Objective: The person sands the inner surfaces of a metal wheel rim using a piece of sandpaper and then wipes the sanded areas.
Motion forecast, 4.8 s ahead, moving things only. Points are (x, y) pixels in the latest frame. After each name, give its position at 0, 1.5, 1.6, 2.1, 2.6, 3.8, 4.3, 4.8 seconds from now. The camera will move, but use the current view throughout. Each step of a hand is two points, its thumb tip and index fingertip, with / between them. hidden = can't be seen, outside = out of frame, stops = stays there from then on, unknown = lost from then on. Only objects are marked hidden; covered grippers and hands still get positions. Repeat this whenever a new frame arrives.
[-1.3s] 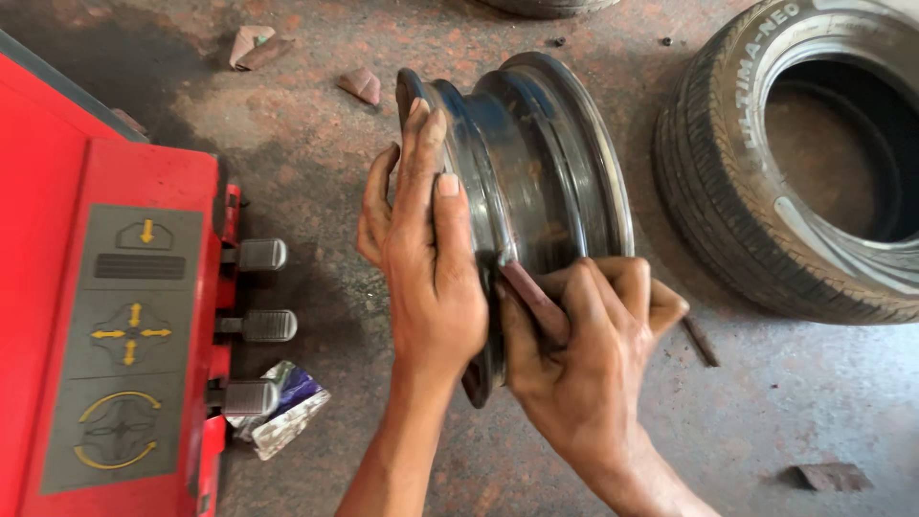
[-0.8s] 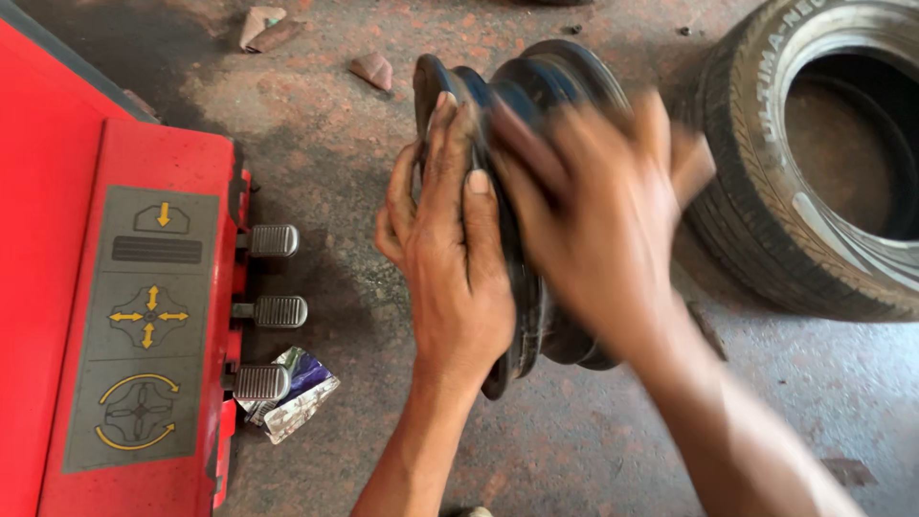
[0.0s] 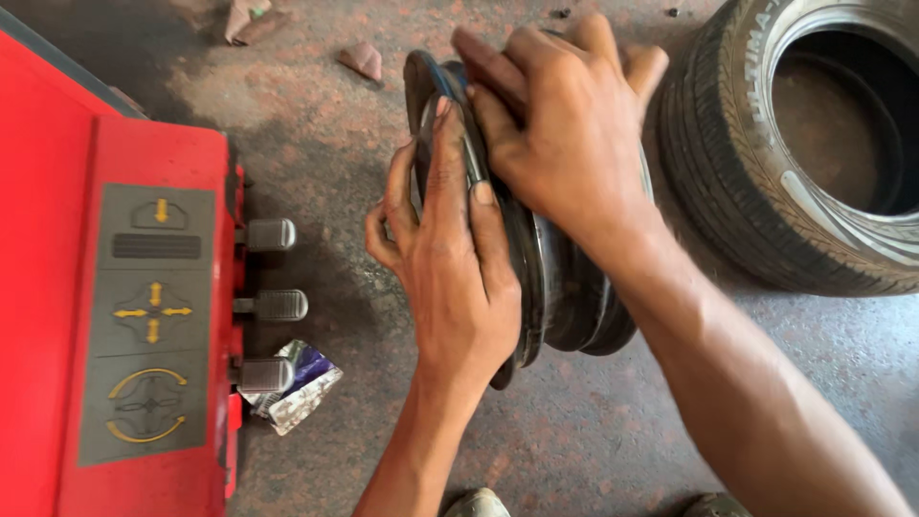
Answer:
dark metal wheel rim: (528, 213) (536, 205) (534, 199) (517, 187) (524, 190) (530, 183) (526, 161) (535, 152)
folded brown sandpaper with blue backing: (492, 68) (643, 208) (612, 240) (565, 218) (542, 111) (554, 214) (544, 233) (553, 274)
left hand: (485, 194)/(452, 115) (531, 157)/(528, 117) (512, 124)/(507, 77) (487, 148)/(472, 84) (490, 145)/(482, 92) (481, 145)/(468, 89) (454, 68)/(445, 38) (450, 71)/(442, 31)
right hand: (495, 104)/(524, 102) (612, 195)/(635, 190) (587, 224)/(608, 216) (547, 184)/(563, 182) (552, 143)/(558, 126) (543, 194)/(521, 159) (534, 230)/(529, 204) (535, 257)/(536, 218)

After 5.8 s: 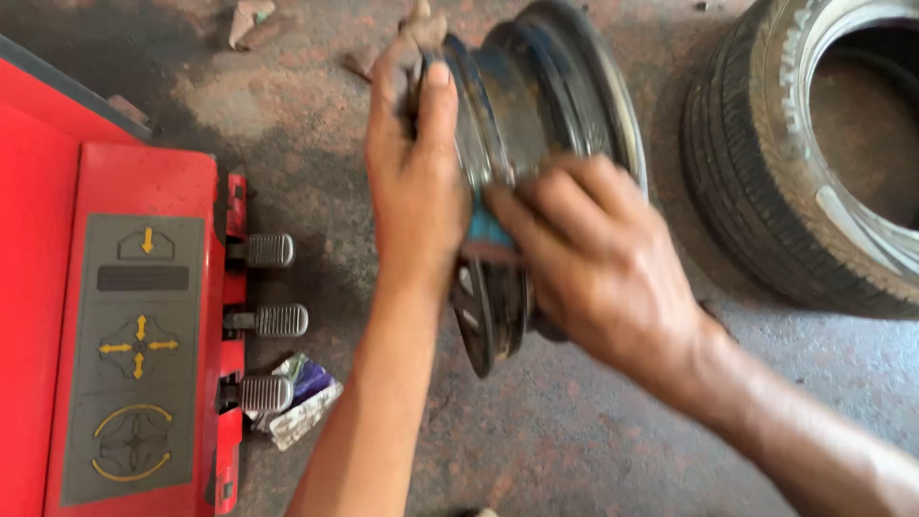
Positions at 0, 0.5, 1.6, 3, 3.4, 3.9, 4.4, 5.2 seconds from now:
dark metal wheel rim: (528, 180) (540, 178) (529, 212) (523, 172) (532, 169) (528, 186) (511, 176) (502, 167)
folded brown sandpaper with blue backing: (494, 230) (510, 228) (723, 152) (689, 196) (545, 315) (526, 282) (512, 179) (505, 160)
left hand: (438, 76)/(440, 41) (458, 69)/(463, 36) (571, 343)/(534, 272) (496, 361)/(453, 318) (494, 322)/(469, 326) (455, 129)/(428, 45) (431, 99)/(416, 34) (425, 105)/(407, 37)
right hand: (495, 274)/(503, 213) (499, 235)/(506, 171) (702, 135)/(682, 132) (655, 187)/(655, 184) (536, 315)/(542, 285) (521, 271)/(520, 240) (514, 184)/(503, 158) (513, 189)/(503, 172)

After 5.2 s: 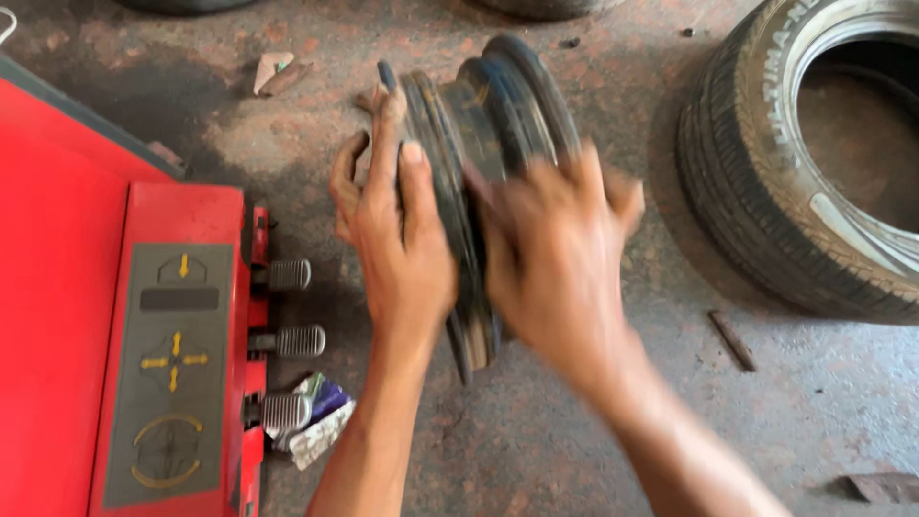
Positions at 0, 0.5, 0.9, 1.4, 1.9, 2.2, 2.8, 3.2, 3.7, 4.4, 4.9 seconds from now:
dark metal wheel rim: (491, 204) (497, 212) (487, 215) (491, 210) (489, 221) (476, 215) (491, 222) (488, 216) (488, 213) (493, 200) (511, 238)
folded brown sandpaper with blue backing: (492, 198) (519, 264) (509, 273) (481, 156) (466, 128) (444, 100) (461, 123) (465, 155) (506, 296) (672, 181) (644, 170)
left hand: (418, 154)/(401, 97) (417, 147)/(401, 92) (421, 160)/(405, 99) (428, 168)/(406, 108) (431, 185)/(408, 124) (435, 192)/(412, 128) (437, 177)/(415, 120) (435, 181)/(417, 121) (429, 177)/(416, 120) (494, 296)/(476, 234) (511, 250)/(460, 185)
right hand: (500, 223)/(491, 209) (492, 275)/(516, 261) (482, 253)/(498, 242) (465, 186)/(498, 193) (453, 166)/(484, 159) (443, 131)/(436, 86) (460, 134)/(490, 139) (463, 172)/(496, 187) (479, 248)/(507, 266) (633, 189)/(631, 180) (624, 159)/(619, 168)

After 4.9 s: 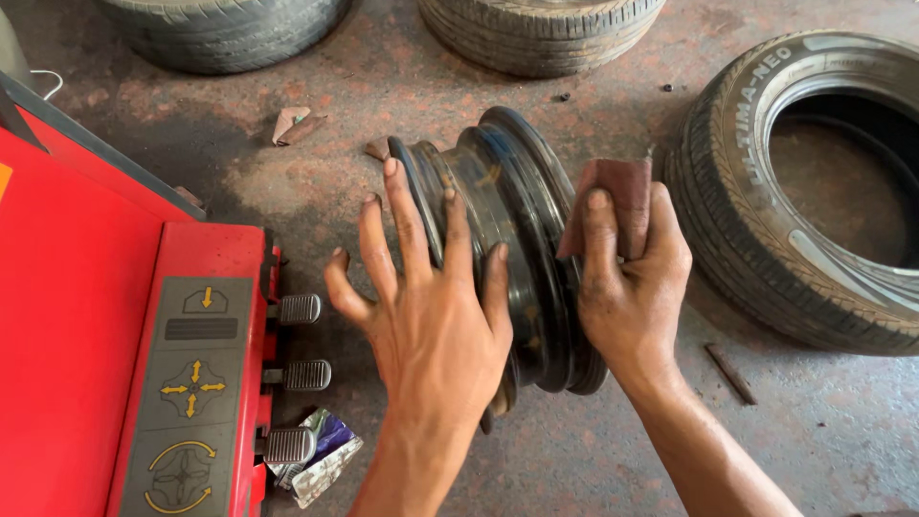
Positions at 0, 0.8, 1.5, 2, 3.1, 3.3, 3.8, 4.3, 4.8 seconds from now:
dark metal wheel rim: (500, 266) (491, 250) (484, 240) (484, 244) (487, 247) (483, 256) (492, 273) (504, 289) (510, 276)
folded brown sandpaper with blue backing: (612, 205) (507, 335) (503, 310) (489, 270) (506, 338) (484, 276) (506, 312) (475, 222) (669, 355)
left hand: (500, 276)/(453, 219) (433, 200)/(410, 148) (414, 202)/(399, 155) (421, 209)/(409, 160) (423, 230)/(418, 180) (428, 251)/(422, 199) (458, 317)/(415, 256) (468, 319)/(428, 260) (518, 393)/(495, 332)
right hand: (594, 196)/(591, 204) (502, 322)/(502, 297) (506, 307)/(490, 263) (502, 301)/(484, 259) (502, 323)/(486, 288) (501, 310)/(485, 276) (511, 311)/(489, 269) (509, 278)/(497, 255) (647, 362)/(636, 330)

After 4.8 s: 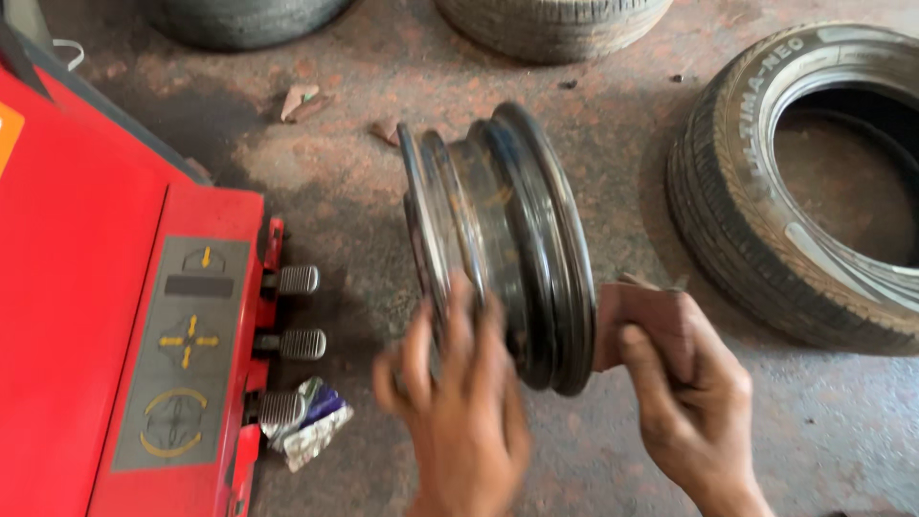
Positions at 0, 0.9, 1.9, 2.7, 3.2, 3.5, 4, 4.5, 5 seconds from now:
dark metal wheel rim: (498, 250) (487, 247) (464, 242) (473, 250) (475, 245) (474, 241) (471, 234) (471, 253) (480, 239)
folded brown sandpaper with blue backing: (645, 327) (589, 170) (513, 184) (493, 165) (499, 192) (501, 164) (506, 192) (495, 148) (499, 149)
left hand: (502, 360)/(482, 302) (485, 246)/(485, 182) (437, 202)/(411, 157) (436, 203)/(418, 161) (434, 198)/(419, 153) (435, 207)/(421, 159) (435, 222)/(420, 173) (430, 221)/(418, 174) (426, 166)/(417, 131)
right hand: (623, 334)/(615, 304) (579, 172)/(576, 165) (563, 228)/(512, 191) (530, 212)/(507, 190) (537, 264)/(476, 182) (508, 276)/(467, 168) (501, 289)/(471, 177) (478, 253)/(460, 157) (474, 260)/(465, 147)

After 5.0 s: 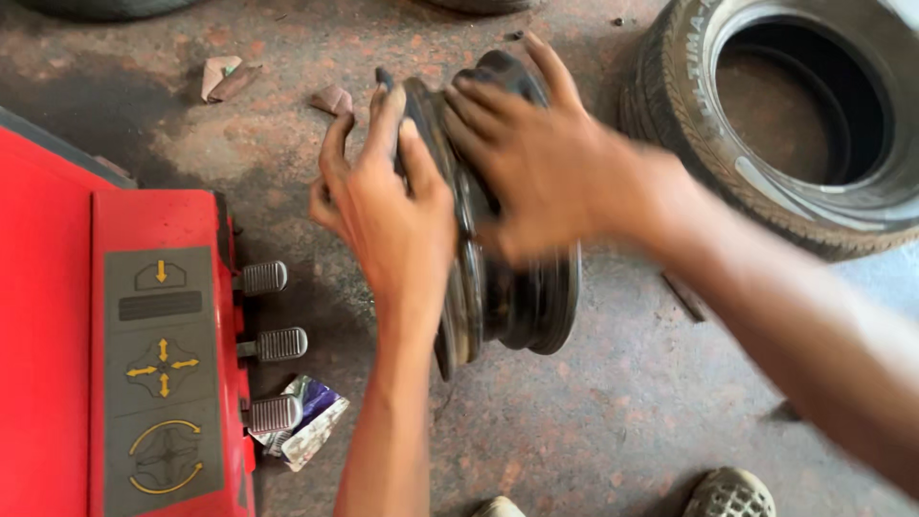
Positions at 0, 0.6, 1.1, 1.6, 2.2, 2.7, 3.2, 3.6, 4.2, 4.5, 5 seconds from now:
dark metal wheel rim: (481, 210) (491, 175) (493, 181) (486, 208) (491, 221) (500, 200) (496, 203) (492, 202) (495, 215) (493, 220) (490, 194)
folded brown sandpaper with blue backing: (495, 108) (524, 223) (512, 110) (486, 90) (516, 125) (548, 233) (511, 272) (485, 216) (480, 174) (502, 303) (557, 265)
left hand: (416, 132)/(400, 92) (409, 52)/(403, 32) (405, 70)/(402, 50) (414, 126)/(410, 93) (425, 147)/(403, 109) (419, 92)/(400, 71) (411, 96)/(409, 69) (415, 110)/(409, 84) (429, 162)/(415, 122) (425, 151)/(409, 112) (484, 333)/(464, 327)
right hand: (478, 233)/(454, 108) (469, 309)/(497, 237) (454, 246)/(485, 149) (463, 182)/(475, 140) (478, 203)/(496, 149) (522, 271)/(531, 240) (479, 271)/(548, 206) (483, 233)/(489, 223) (475, 182)/(484, 164) (487, 271)/(513, 287) (544, 242)/(548, 223)

